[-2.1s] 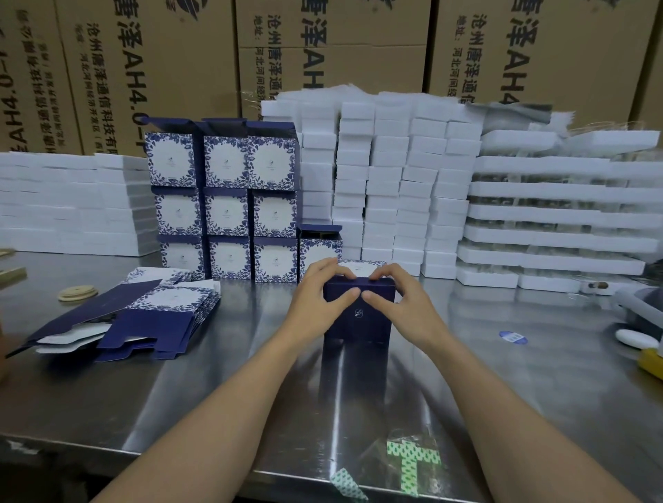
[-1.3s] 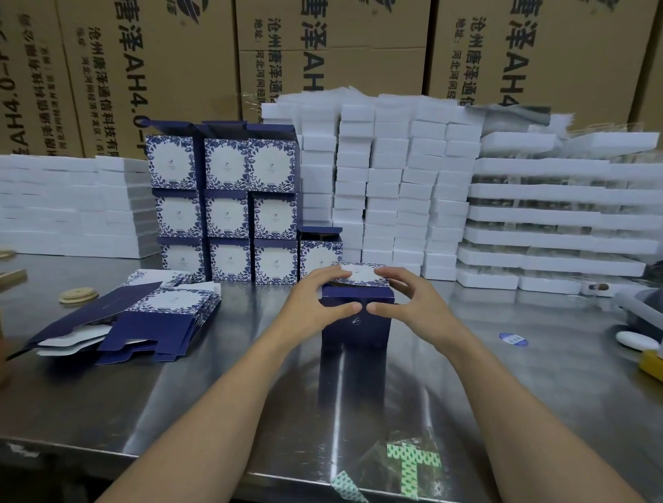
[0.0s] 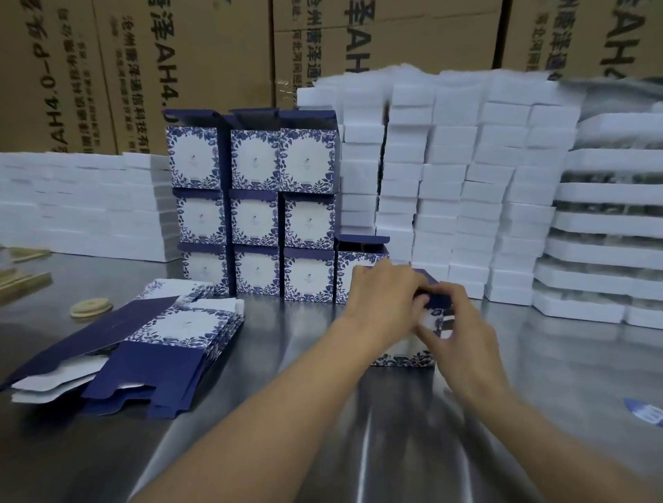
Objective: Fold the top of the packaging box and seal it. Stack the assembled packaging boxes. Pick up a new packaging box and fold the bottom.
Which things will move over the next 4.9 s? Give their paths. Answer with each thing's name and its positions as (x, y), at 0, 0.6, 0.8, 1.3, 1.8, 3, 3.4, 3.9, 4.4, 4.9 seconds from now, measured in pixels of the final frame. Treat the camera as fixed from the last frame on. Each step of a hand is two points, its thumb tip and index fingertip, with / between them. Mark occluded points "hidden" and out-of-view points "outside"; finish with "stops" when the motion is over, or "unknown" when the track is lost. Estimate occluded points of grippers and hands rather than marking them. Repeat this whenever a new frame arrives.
navy floral packaging box: (410, 330) (380, 153) (368, 189) (366, 191) (425, 244) stops
navy floral packaging box: (171, 347) (171, 347) (180, 344) (201, 337) (171, 278) (491, 286) (432, 303) (436, 298) (441, 290) (440, 261)
left hand: (424, 285)/(432, 281) (399, 192)/(425, 176) (359, 174)/(376, 163) (234, 342)/(207, 315) (204, 207)/(194, 213) (455, 308)/(457, 273) (381, 292)/(340, 258) (393, 284)/(367, 270) (348, 268)/(366, 289) (351, 268)/(372, 287)
right hand: (411, 323)/(428, 293) (412, 199)/(423, 181) (390, 222)/(398, 195) (385, 230)/(407, 181) (429, 266)/(432, 233) (555, 271)/(461, 271) (532, 286)/(502, 300) (508, 293)/(529, 336) (546, 275)/(515, 285) (548, 280)/(514, 305)

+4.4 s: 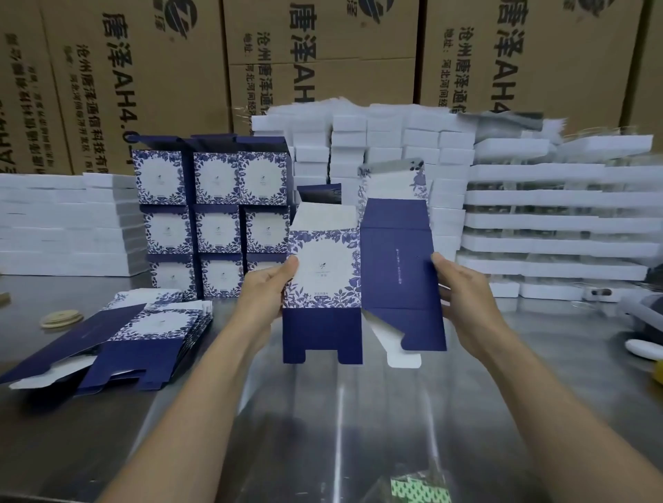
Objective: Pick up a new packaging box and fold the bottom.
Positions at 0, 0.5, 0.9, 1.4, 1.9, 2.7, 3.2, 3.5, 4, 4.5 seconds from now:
navy floral packaging box: (362, 270) (362, 250) (377, 277) (333, 282) (339, 284) (359, 311) (376, 304) (362, 295) (354, 277) (378, 264)
left hand: (296, 260)/(312, 275) (299, 259)/(317, 274) (314, 270)/(329, 285) (263, 261)/(284, 278) (302, 306)/(285, 289) (305, 292)/(324, 288) (333, 352)/(351, 282) (348, 313)/(325, 262) (347, 296)/(316, 242) (320, 279)/(304, 272)
right hand: (431, 255)/(414, 263) (434, 258)/(417, 279) (439, 255)/(421, 270) (414, 254)/(405, 249) (391, 284)/(387, 259) (408, 287)/(408, 270) (436, 268)/(423, 259) (419, 261)/(427, 230) (364, 296)/(356, 326) (380, 300)/(378, 313)

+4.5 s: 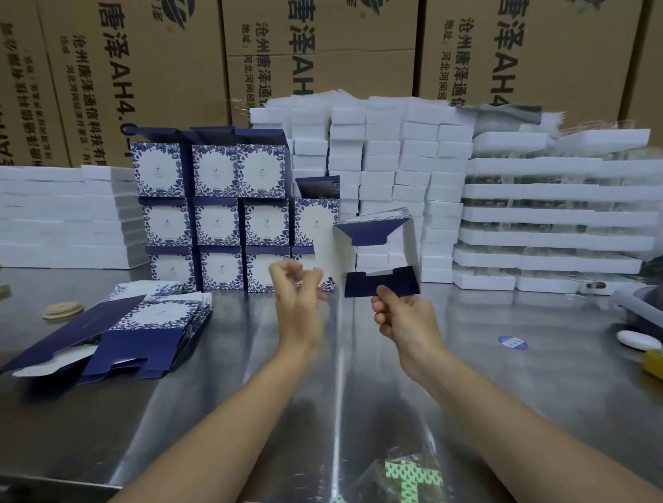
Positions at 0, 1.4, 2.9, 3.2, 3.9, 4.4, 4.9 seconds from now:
navy floral packaging box: (375, 255) (342, 268) (371, 241) (369, 237) (369, 251) (361, 298) (339, 290)
left hand: (317, 270)/(302, 263) (315, 291)/(321, 312) (343, 294)/(333, 311) (348, 292)/(339, 311) (351, 317)/(351, 296) (337, 279)/(337, 268) (320, 285)/(310, 283)
right hand: (377, 291)/(375, 304) (365, 286)/(391, 312) (381, 280)/(390, 304) (385, 290)/(383, 303) (390, 286)/(391, 299) (385, 269)/(392, 327) (372, 277)/(390, 310)

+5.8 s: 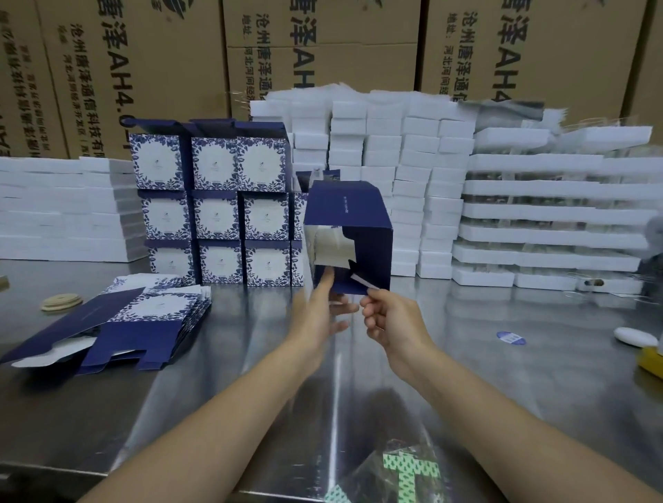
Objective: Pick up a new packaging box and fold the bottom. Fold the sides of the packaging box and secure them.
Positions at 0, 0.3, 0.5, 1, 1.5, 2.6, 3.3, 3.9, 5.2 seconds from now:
navy floral packaging box: (349, 236) (348, 237) (355, 240) (360, 276) (378, 302) (359, 259) (348, 251) (371, 237) (368, 238)
left hand: (333, 272)/(340, 288) (336, 277)/(338, 302) (340, 279)/(338, 303) (331, 299)/(315, 245) (344, 333)/(347, 287) (350, 280)/(331, 259) (332, 261)/(315, 256) (366, 275)/(358, 289) (339, 283)/(334, 297)
right hand: (367, 295)/(360, 306) (357, 291)/(358, 305) (353, 289)/(355, 308) (393, 279)/(393, 311) (398, 288)/(416, 322) (373, 280)/(385, 281) (351, 283)/(343, 313) (369, 279)/(365, 295) (388, 288)/(380, 301)

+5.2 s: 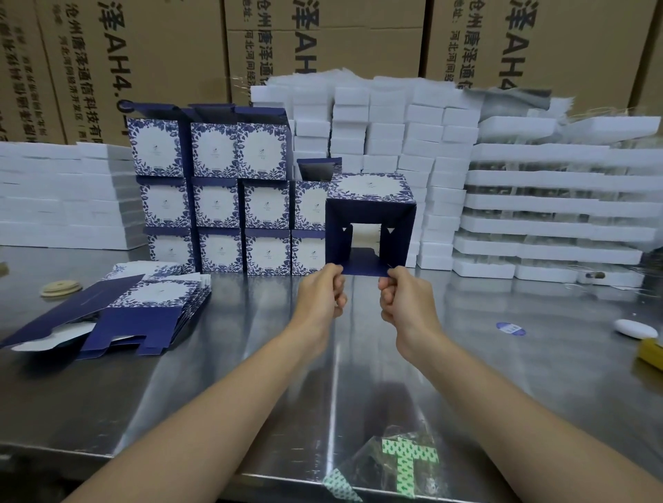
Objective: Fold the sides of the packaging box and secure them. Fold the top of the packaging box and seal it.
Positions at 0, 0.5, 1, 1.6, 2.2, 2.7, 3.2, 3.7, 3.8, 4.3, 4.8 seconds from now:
navy floral packaging box: (370, 226) (344, 253) (360, 274) (358, 282) (354, 269) (356, 272) (357, 283) (354, 269) (352, 277) (355, 292) (347, 279)
left hand: (340, 271)/(335, 285) (331, 253)/(311, 239) (350, 258)/(334, 258) (343, 281)/(341, 278) (350, 278)/(341, 252) (345, 252)/(339, 247) (309, 238)/(334, 251) (318, 282)/(324, 243) (314, 274)/(321, 240) (336, 244)/(329, 250) (282, 253)/(298, 277)
right hand: (389, 276)/(381, 290) (362, 277)/(379, 255) (380, 264)/(388, 255) (373, 273)/(383, 260) (364, 278)/(371, 255) (387, 252)/(369, 258) (404, 246)/(381, 262) (393, 291)/(387, 254) (397, 291)/(390, 258) (388, 245)/(386, 265) (406, 259)/(410, 246)

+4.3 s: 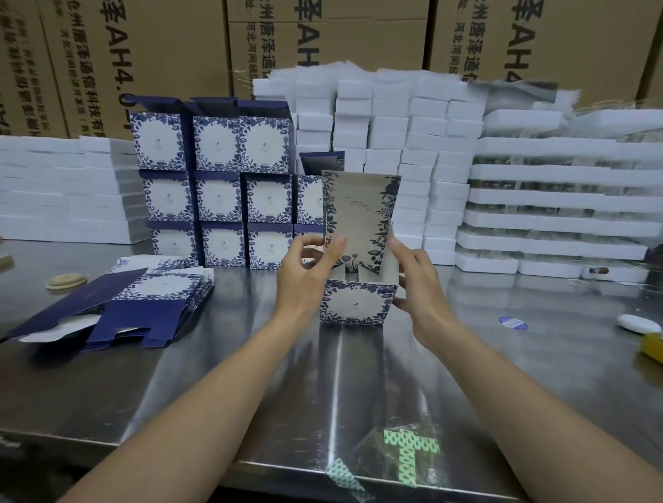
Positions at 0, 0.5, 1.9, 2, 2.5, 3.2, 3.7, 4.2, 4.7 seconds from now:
navy floral packaging box: (357, 285) (350, 273) (360, 267) (355, 267) (342, 266) (343, 237) (351, 221) (331, 219) (333, 222)
left hand: (339, 237)/(332, 244) (285, 246)/(300, 271) (328, 242)/(312, 228) (331, 238)/(317, 228) (328, 237)/(323, 253) (313, 246)/(306, 257) (321, 258)/(325, 275) (310, 253)/(316, 276) (318, 255)/(318, 274)
right hand: (391, 239)/(389, 259) (408, 253)/(413, 240) (342, 228)/(337, 264) (338, 228)/(330, 265) (333, 242)/(319, 228) (330, 269)/(323, 288) (345, 261)/(343, 279) (366, 261)/(357, 277) (369, 255)/(368, 258)

